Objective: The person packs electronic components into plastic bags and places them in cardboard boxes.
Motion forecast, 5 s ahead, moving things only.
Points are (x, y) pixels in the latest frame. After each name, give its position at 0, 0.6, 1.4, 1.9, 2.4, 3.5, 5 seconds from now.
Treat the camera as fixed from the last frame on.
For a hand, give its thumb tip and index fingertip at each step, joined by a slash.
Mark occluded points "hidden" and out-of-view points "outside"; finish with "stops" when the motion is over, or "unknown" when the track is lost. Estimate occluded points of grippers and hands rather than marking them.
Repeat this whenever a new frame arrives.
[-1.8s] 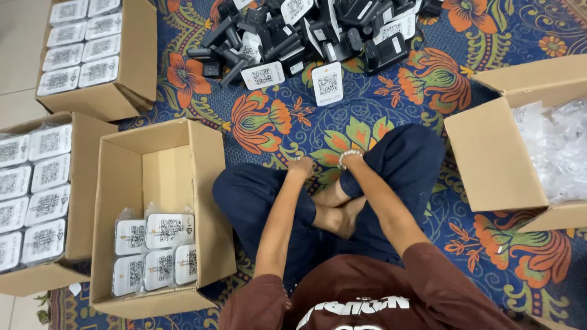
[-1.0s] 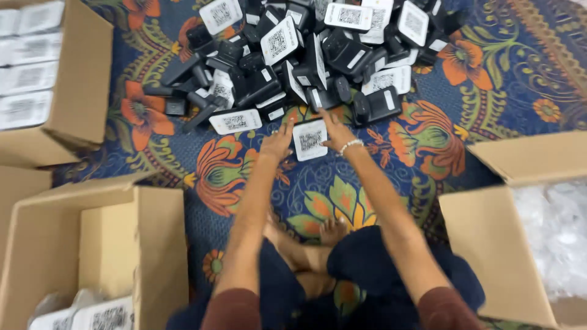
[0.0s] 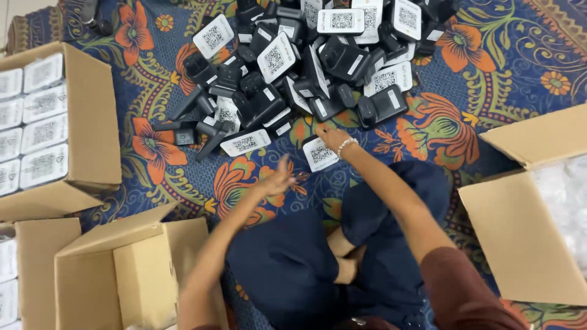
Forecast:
black device with white QR code face: (321, 153) (303, 145) (314, 147) stops
clear plastic bag: hidden hidden hidden hidden hidden (379, 148) (346, 215)
cardboard box of empty plastic bags: (541, 211) (541, 211) (541, 211) (538, 165) (516, 187) stops
left hand: (293, 175)/(283, 148) (293, 161)/(275, 138) (291, 172)/(281, 160) (311, 178)/(298, 163) (311, 178)/(300, 164) (331, 177)/(329, 160) (335, 176)/(330, 166)
right hand: (325, 146)/(319, 131) (303, 133)/(298, 127) (454, 179)/(469, 167) (462, 175)/(479, 179) (482, 153)/(490, 158) (395, 142)/(421, 113) (351, 191)/(348, 176)

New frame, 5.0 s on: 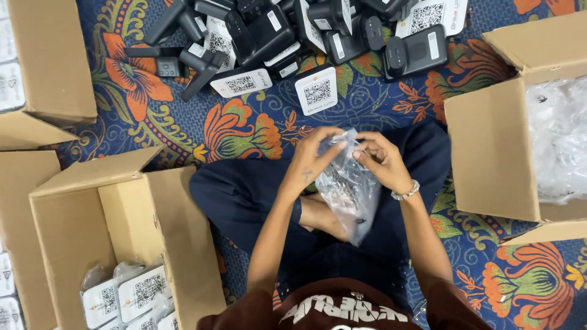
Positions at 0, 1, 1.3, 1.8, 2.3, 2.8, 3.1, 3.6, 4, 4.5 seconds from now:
clear plastic bag: (349, 186) (356, 193) (351, 187) (350, 180) (356, 176) (357, 166) (355, 166) (358, 164) (359, 161) (364, 168)
left hand: (341, 144)/(336, 129) (354, 149)/(346, 145) (343, 157)/(335, 154) (340, 153)/(336, 155) (338, 152)/(334, 153) (343, 164)/(332, 148) (348, 158)/(335, 150) (346, 154)/(339, 150) (321, 151)/(318, 151) (355, 129)/(340, 108)
right hand: (356, 156)/(356, 137) (371, 138)/(371, 136) (377, 128)/(380, 126) (385, 120)/(389, 120) (386, 113)/(390, 113) (392, 112)/(396, 113) (391, 113)/(395, 114) (393, 113)/(397, 114) (406, 108)/(409, 110) (376, 121)/(380, 115)

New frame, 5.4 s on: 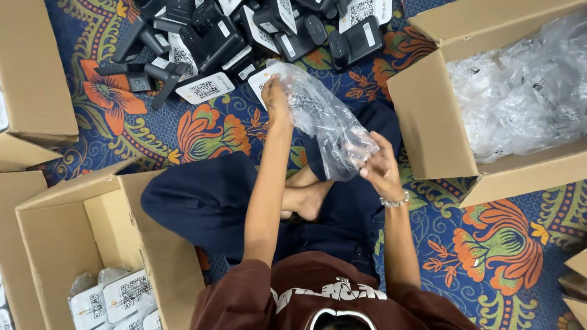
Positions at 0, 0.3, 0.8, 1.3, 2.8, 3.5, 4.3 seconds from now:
clear plastic bag: (326, 119) (328, 119) (349, 141) (342, 143) (341, 138) (351, 142) (342, 151)
left hand: (274, 74)/(280, 73) (277, 74)/(283, 71) (285, 112)/(283, 112) (290, 121)/(291, 109) (292, 132)/(282, 115) (286, 162)/(289, 164) (290, 172)/(292, 159)
right hand: (362, 171)/(371, 132) (362, 142)/(372, 121) (416, 121)/(419, 112) (376, 135)/(386, 118) (390, 147)/(385, 152) (399, 179)/(402, 176) (386, 143)/(385, 142)

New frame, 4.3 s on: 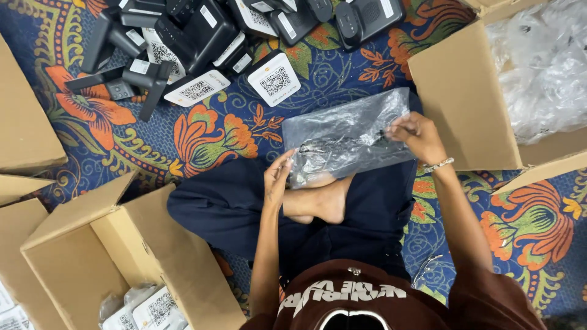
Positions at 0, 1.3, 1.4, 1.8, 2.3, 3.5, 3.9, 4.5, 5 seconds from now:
black device with white QR code face: (274, 79) (274, 79) (274, 79) (274, 79) (274, 79) (274, 79) (278, 84) (282, 81) (289, 102)
clear plastic bag: (347, 138) (278, 133) (279, 127) (235, 130) (222, 141) (183, 146) (198, 144) (214, 144) (217, 113)
left hand: (292, 165)/(293, 151) (221, 167)/(204, 147) (199, 167)/(186, 152) (270, 159)/(251, 137) (278, 99)/(254, 66) (223, 89)/(224, 89) (223, 96)/(222, 89) (242, 110)/(235, 94) (270, 137)/(277, 96)
right hand: (395, 126)/(394, 124) (337, 61)/(330, 64) (332, 59)/(325, 61) (289, 58)/(283, 59) (263, 75)/(257, 72) (227, 58)/(225, 53) (272, 75)/(271, 52) (306, 58)/(294, 69) (311, 84)/(303, 90)

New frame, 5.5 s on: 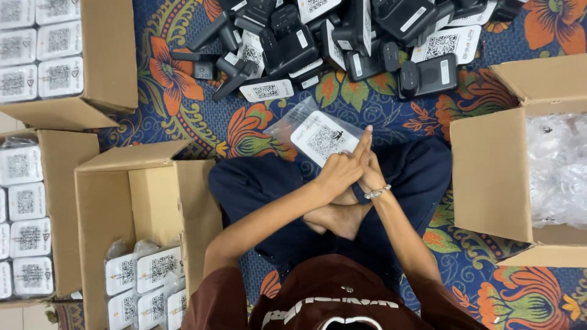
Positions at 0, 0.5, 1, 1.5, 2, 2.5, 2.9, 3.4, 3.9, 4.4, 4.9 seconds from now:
black device with white QR code face: (326, 140) (329, 138) (341, 135) (341, 142) (339, 125) (341, 128) (340, 128) (338, 119) (323, 123) (311, 129) (179, 205)
clear plastic bag: (316, 136) (331, 144) (341, 137) (341, 145) (336, 115) (341, 122) (340, 127) (337, 119) (324, 123) (314, 129) (183, 193)
left hand: (351, 161)/(365, 138) (353, 173)/(365, 151) (339, 168)/(346, 152) (315, 159)/(320, 147) (310, 123)/(300, 96) (321, 118)/(317, 119) (312, 132)/(330, 99) (332, 150)/(329, 116) (322, 138)/(317, 100) (307, 132)/(293, 122) (196, 218)/(174, 216)
right hand: (352, 154)/(349, 142) (343, 146)/(337, 143) (353, 146)/(355, 128) (380, 153)/(359, 127) (368, 116)/(370, 99) (360, 115)/(370, 109) (364, 122)/(349, 108) (337, 116)/(349, 99) (322, 134)/(319, 110) (315, 126)/(317, 117) (206, 192)/(196, 174)

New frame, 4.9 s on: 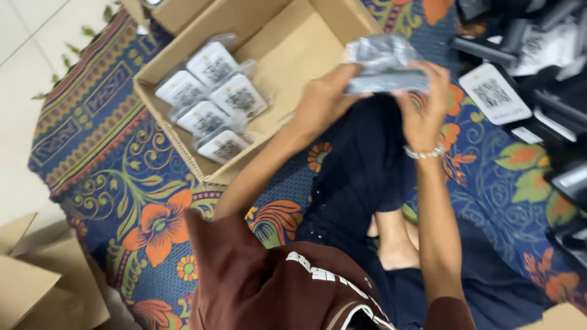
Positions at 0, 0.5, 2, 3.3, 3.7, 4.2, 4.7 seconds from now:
black device with white QR code face: (385, 72) (249, 134) (298, 86) stops
clear plastic bag: (385, 66) (249, 134) (300, 84) stops
cardboard box partly filled with bagged devices: (257, 78) (257, 78) (249, 63) (382, 66) stops
black device with white QR code face: outside outside outside outside outside (576, 257) (490, 193)
left hand: (366, 96)/(360, 72) (249, 141)/(232, 127) (195, 143)/(189, 144) (456, 171)/(476, 155) (416, 209)/(437, 199) (420, 207)/(439, 190) (432, 194)/(442, 174)
right hand: (391, 89)/(411, 68) (265, 128)/(266, 114) (376, 24)/(383, 18) (479, 240)/(487, 236) (552, 254)/(576, 281) (531, 237)/(544, 255) (441, 178)/(477, 191)

